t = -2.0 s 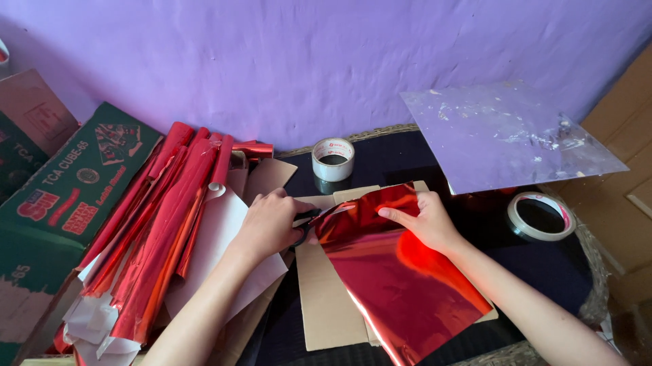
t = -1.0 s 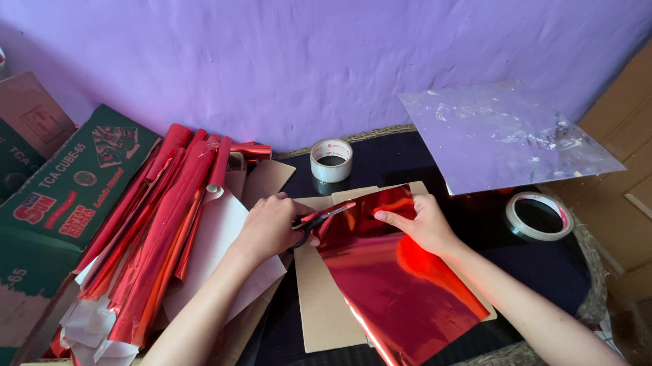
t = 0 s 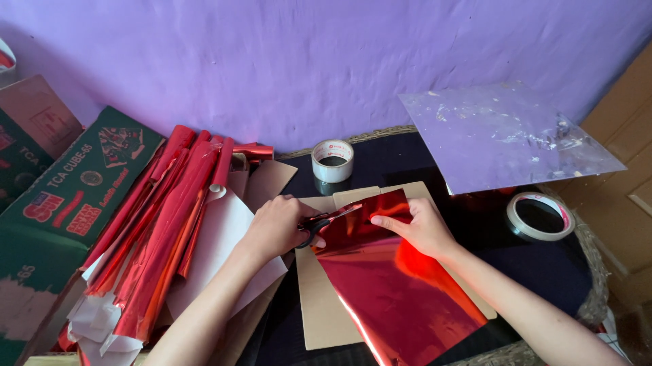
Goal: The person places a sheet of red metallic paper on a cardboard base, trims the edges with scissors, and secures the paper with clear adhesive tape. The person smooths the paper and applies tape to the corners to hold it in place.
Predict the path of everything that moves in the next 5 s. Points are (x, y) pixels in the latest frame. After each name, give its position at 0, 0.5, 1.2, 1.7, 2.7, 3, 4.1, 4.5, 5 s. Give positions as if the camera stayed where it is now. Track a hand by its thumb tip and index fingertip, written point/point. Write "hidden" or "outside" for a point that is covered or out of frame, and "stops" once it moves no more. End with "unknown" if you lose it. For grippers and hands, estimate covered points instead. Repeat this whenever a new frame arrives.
red metallic paper sheet: (395, 281) (394, 284) (398, 286) (397, 287) (401, 292) (400, 293) (397, 305) (401, 267) (399, 263)
black and pink scissors: (319, 222) (324, 223) (329, 226) (331, 228) (335, 229) (338, 230) (345, 232) (294, 188) (281, 193)
left hand: (317, 240)/(322, 217) (318, 240)/(328, 218) (323, 243)/(331, 223) (319, 247)/(329, 231) (324, 246)/(329, 236) (326, 249)/(330, 238) (337, 253)/(342, 241) (288, 217)/(287, 189) (282, 204)/(281, 185)
right hand: (374, 223)/(375, 220) (369, 224)/(370, 224) (366, 228)/(368, 227) (364, 231)/(365, 227) (365, 220)/(368, 229) (360, 222)/(365, 234) (350, 244)/(351, 248) (391, 189)/(394, 178) (389, 222)/(385, 200)

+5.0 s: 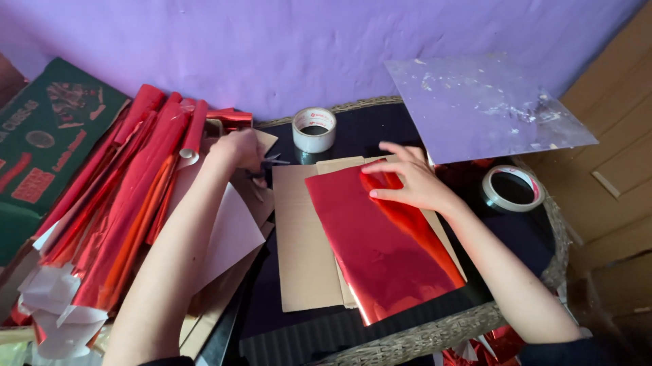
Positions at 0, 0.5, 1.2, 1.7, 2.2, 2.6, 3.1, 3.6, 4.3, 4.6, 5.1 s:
red metallic paper sheet: (379, 236) (388, 224) stops
left hand: (262, 176)/(261, 157) (350, 229)/(353, 182) (357, 255)/(354, 205) (360, 253)/(355, 204) (361, 254)/(355, 205) (361, 254)/(355, 205) (360, 254)/(355, 205) (356, 251)/(355, 205) (352, 248)/(354, 206) (350, 246)/(354, 206) (353, 244)/(352, 200)
right hand: (371, 196)/(368, 173) (402, 166)/(394, 152) (399, 166)/(395, 148) (400, 164)/(394, 149) (404, 164)/(395, 151) (421, 157)/(402, 149) (420, 157)/(401, 148) (417, 157)/(399, 149) stops

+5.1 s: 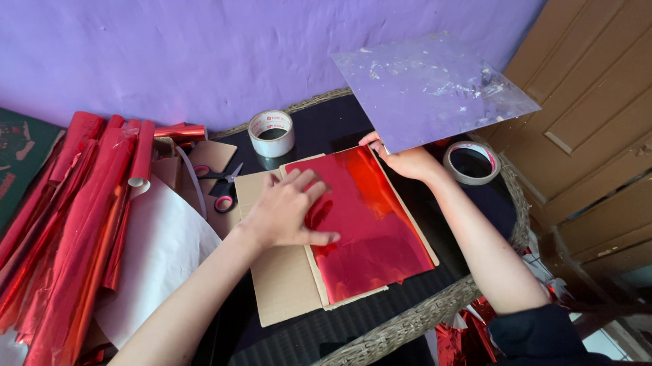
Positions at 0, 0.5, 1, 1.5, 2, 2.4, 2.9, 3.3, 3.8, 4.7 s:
narrow clear tape roll: (472, 163) (472, 163) (481, 170) (282, 133) (269, 143) (272, 140) (276, 141) (276, 139) (276, 135) (274, 121)
scuffed reflective square plate: (430, 90) (430, 90) (430, 90) (430, 90) (430, 90) (433, 90) (406, 71) (396, 70) stops
left hand: (328, 242)/(321, 197) (508, 186)/(511, 189) (501, 186)/(514, 187) (271, 167)/(286, 160) (262, 182)/(279, 168) (262, 179)/(280, 163) (269, 180)/(285, 163) (267, 177)/(285, 164) (280, 146)/(278, 125) (240, 126)/(232, 115)
right hand: (377, 148)/(360, 141) (370, 145)/(359, 138) (360, 153)/(354, 146) (320, 184)/(317, 127) (316, 187)/(310, 161) (435, 140)/(428, 104) (406, 95)/(405, 84) (366, 154)/(381, 54) (281, 125)/(275, 116) (282, 119)/(277, 97)

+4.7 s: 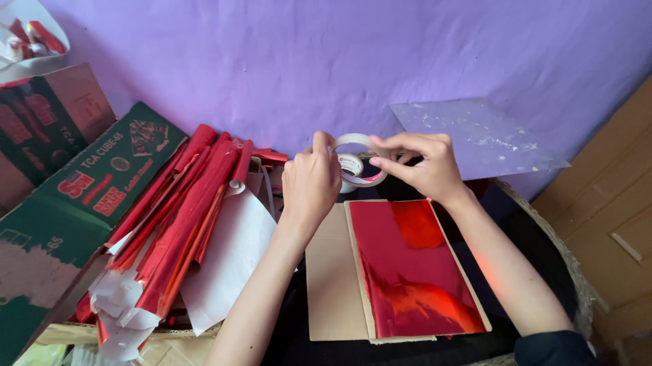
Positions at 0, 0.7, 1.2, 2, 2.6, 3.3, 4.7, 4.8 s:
narrow clear tape roll: (359, 161) (381, 198) (374, 189) (375, 154) (387, 165) (375, 171) stops
left hand: (334, 158)/(329, 149) (360, 192)/(366, 183) (353, 188)/(354, 177) (363, 164)/(362, 145) (380, 182)/(382, 159) (369, 181)/(364, 174) (373, 186)/(371, 186) (373, 187)/(371, 187)
right hand: (374, 159)/(375, 142) (392, 199)/(392, 187) (386, 207)/(389, 193) (391, 158)/(391, 149) (403, 173)/(398, 162) (393, 175)/(387, 165) (380, 187)/(382, 182) (379, 188)/(382, 183)

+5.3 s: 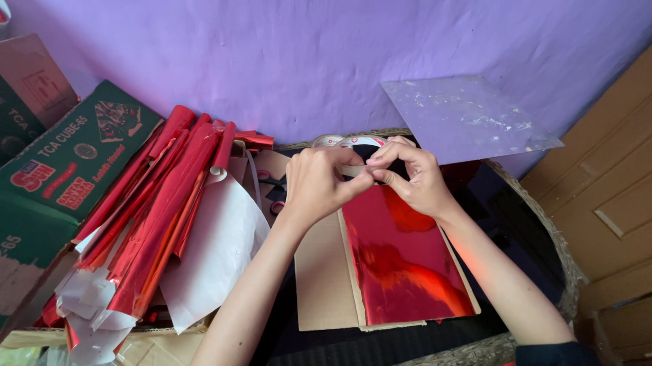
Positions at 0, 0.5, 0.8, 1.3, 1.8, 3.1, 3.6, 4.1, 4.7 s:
narrow clear tape roll: (365, 158) (364, 158) (358, 149) (365, 183) (366, 184) (367, 185) (365, 182) (368, 179) (357, 182)
left hand: (366, 174)/(360, 171) (363, 178)/(367, 161) (373, 177)/(365, 154) (346, 168)/(347, 160) (340, 167)/(351, 167) (342, 168)/(352, 169) (339, 165)/(355, 162) (346, 160)/(356, 158) (340, 161)/(356, 154)
right hand: (369, 173)/(373, 168) (374, 163)/(374, 156) (377, 159)/(377, 137) (367, 174)/(366, 166) (366, 174)/(371, 179) (369, 175)/(375, 183) (369, 178)/(375, 174) (368, 176)/(374, 176) (361, 184)/(376, 187)

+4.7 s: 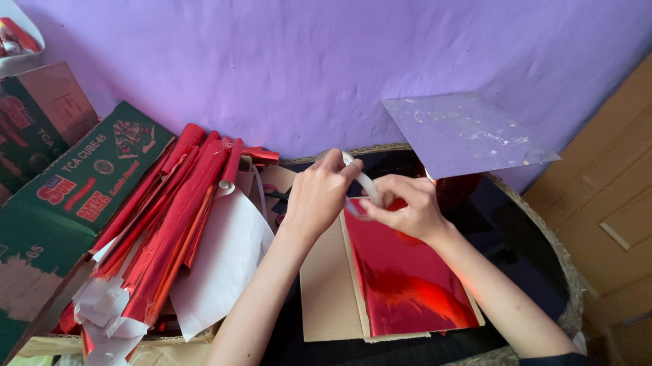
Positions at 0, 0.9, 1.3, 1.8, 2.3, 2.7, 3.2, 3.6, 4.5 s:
narrow clear tape roll: (359, 194) (350, 207) (360, 208) (370, 210) (374, 209) (366, 204) (387, 218) (366, 217) (369, 199)
left hand: (342, 174)/(357, 168) (334, 184)/(350, 186) (347, 185)/(356, 182) (355, 191)/(355, 186) (360, 189)/(364, 181) (350, 199)/(347, 192) (372, 181)/(376, 171) (372, 170)/(371, 169) (373, 152)/(374, 152)
right hand: (362, 196)/(376, 199) (363, 195)/(362, 197) (371, 189)/(378, 194) (384, 173)/(391, 183) (389, 171)/(390, 182) (407, 164)/(406, 169) (384, 162)/(386, 165) (387, 162)/(395, 148) (371, 184)/(394, 168)

